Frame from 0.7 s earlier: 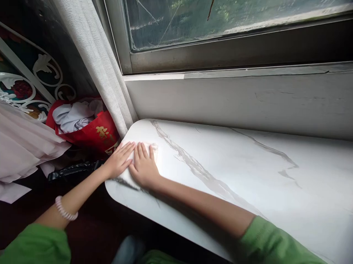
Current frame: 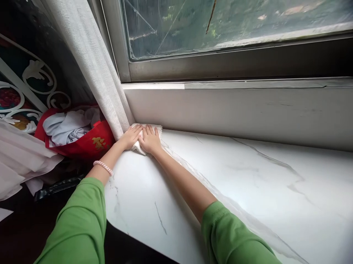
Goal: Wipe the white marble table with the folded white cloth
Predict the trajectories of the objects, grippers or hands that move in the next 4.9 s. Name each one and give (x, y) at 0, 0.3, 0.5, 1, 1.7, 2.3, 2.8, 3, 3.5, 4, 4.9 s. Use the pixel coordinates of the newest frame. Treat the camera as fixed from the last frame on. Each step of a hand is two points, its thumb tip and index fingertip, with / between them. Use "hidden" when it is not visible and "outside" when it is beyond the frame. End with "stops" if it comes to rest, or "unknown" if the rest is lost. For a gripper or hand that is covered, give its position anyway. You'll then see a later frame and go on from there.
folded white cloth: (143, 138) (141, 160) (136, 195) (143, 172) (170, 149) (195, 253) (206, 159) (208, 146) (213, 153) outside (258, 152)
left hand: (140, 135)/(143, 128) (139, 156)/(142, 144) (133, 188)/(139, 168) (142, 164)/(146, 150) (169, 146)/(170, 135) (190, 244)/(193, 208) (209, 157)/(205, 143) (210, 142)/(209, 131) (215, 151)/(215, 139) outside/(271, 219) (262, 148)/(261, 137)
right hand: (140, 136)/(144, 127) (139, 158)/(141, 144) (133, 191)/(135, 168) (142, 166)/(144, 151) (171, 146)/(171, 135) (198, 250)/(198, 214) (209, 151)/(202, 140) (214, 136)/(207, 129) (222, 147)/(215, 137) (280, 250)/(272, 212) (267, 145)/(258, 134)

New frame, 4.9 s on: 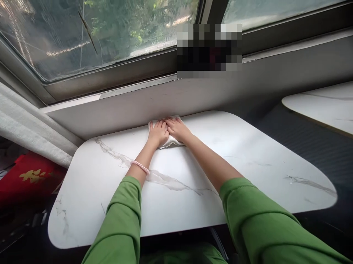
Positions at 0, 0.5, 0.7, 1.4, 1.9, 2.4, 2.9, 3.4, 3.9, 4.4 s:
folded white cloth: (167, 132) (182, 152) (200, 185) (195, 152) (183, 128) (210, 157) (246, 191) (209, 129) (223, 138) (295, 186)
left hand: (166, 129)/(166, 121) (183, 151)/(179, 137) (206, 182)/(195, 160) (198, 149)/(192, 135) (185, 126)/(181, 117) (213, 153)/(203, 138) (260, 192)/(241, 166) (213, 126)/(210, 117) (229, 133)/(222, 122) (319, 189)/(293, 161)
right hand: (168, 126)/(165, 120) (183, 146)/(178, 136) (202, 176)/(193, 158) (197, 144)/(188, 134) (186, 123)/(180, 118) (212, 150)/(201, 138) (253, 187)/(240, 166) (213, 123)/(203, 117) (229, 131)/(216, 121) (310, 182)/(289, 161)

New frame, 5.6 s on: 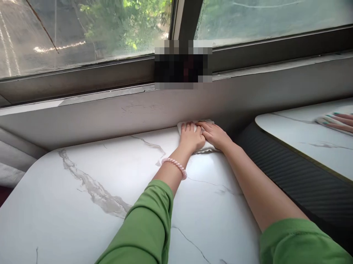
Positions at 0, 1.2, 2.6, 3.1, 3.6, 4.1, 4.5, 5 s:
folded white cloth: (199, 136) (236, 218) (176, 145) (178, 222) (159, 227) (139, 150) (138, 147) (132, 197)
left hand: (201, 133)/(198, 125) (247, 226)/(233, 192) (177, 146)/(175, 134) (186, 224)/(180, 192) (164, 220)/(161, 192) (134, 145)/(138, 140) (133, 142)/(137, 137) (131, 189)/(136, 172)
right hand: (202, 131)/(194, 125) (249, 218)/(227, 189) (180, 144)/(175, 132) (185, 221)/(177, 197) (163, 220)/(151, 194) (138, 149)/(137, 137) (137, 145)/(136, 134) (132, 194)/(133, 172)

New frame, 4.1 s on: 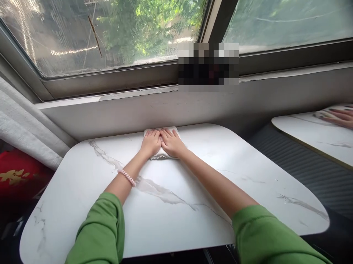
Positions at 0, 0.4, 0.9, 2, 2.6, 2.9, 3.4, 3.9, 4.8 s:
folded white cloth: (162, 143) (161, 140) (163, 181) (135, 144) (127, 230) (119, 211) (112, 149) (111, 155) (76, 197)
left hand: (159, 138)/(161, 134) (158, 135)/(159, 131) (162, 173)/(165, 160) (132, 140)/(135, 135) (124, 218)/(130, 194) (116, 201)/(121, 183) (109, 145)/(114, 140) (108, 151)/(112, 144) (72, 191)/(78, 176)
right hand: (162, 141)/(160, 131) (161, 138)/(159, 129) (163, 177)/(162, 159) (134, 142)/(135, 133) (127, 225)/(123, 196) (116, 208)/(116, 183) (111, 147)/(113, 137) (110, 153)/(112, 142) (68, 198)/(75, 177)

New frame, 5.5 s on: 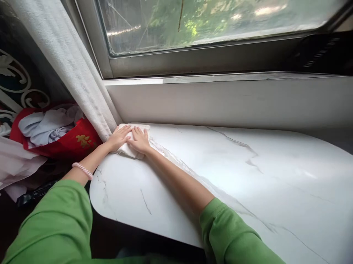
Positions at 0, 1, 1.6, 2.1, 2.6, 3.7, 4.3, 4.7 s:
folded white cloth: (131, 140) (136, 140) (146, 132) (160, 207) (170, 157) (209, 195) (224, 173) (219, 138)
left hand: (130, 137)/(132, 130) (135, 135)/(140, 129) (144, 129)/(147, 124) (154, 197)/(164, 180) (172, 152)/(170, 142) (215, 193)/(210, 168) (228, 170)/(227, 153) (223, 134)/(223, 125)
right hand: (128, 139)/(132, 129) (137, 134)/(141, 127) (145, 128)/(150, 121) (161, 211)/(161, 175) (172, 143)/(169, 136) (215, 184)/(205, 163) (230, 163)/(224, 147) (226, 130)/(223, 122)

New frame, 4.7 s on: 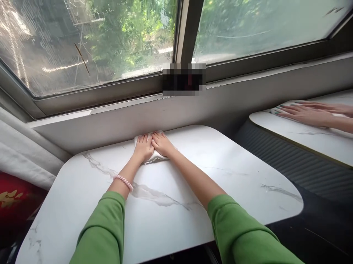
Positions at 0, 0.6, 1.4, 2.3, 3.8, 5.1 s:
folded white cloth: (152, 147) (181, 196) (176, 149) (181, 154) (192, 136) (238, 160)
left hand: (152, 144)/(152, 137) (185, 193)/(180, 171) (177, 148)/(175, 138) (184, 152)/(179, 141) (194, 134)/(191, 127) (246, 157)/(235, 144)
right hand: (152, 141)/(151, 134) (181, 185)/(175, 168) (177, 144)/(172, 136) (182, 148)/(177, 140) (192, 130)/(187, 126) (241, 151)/(228, 142)

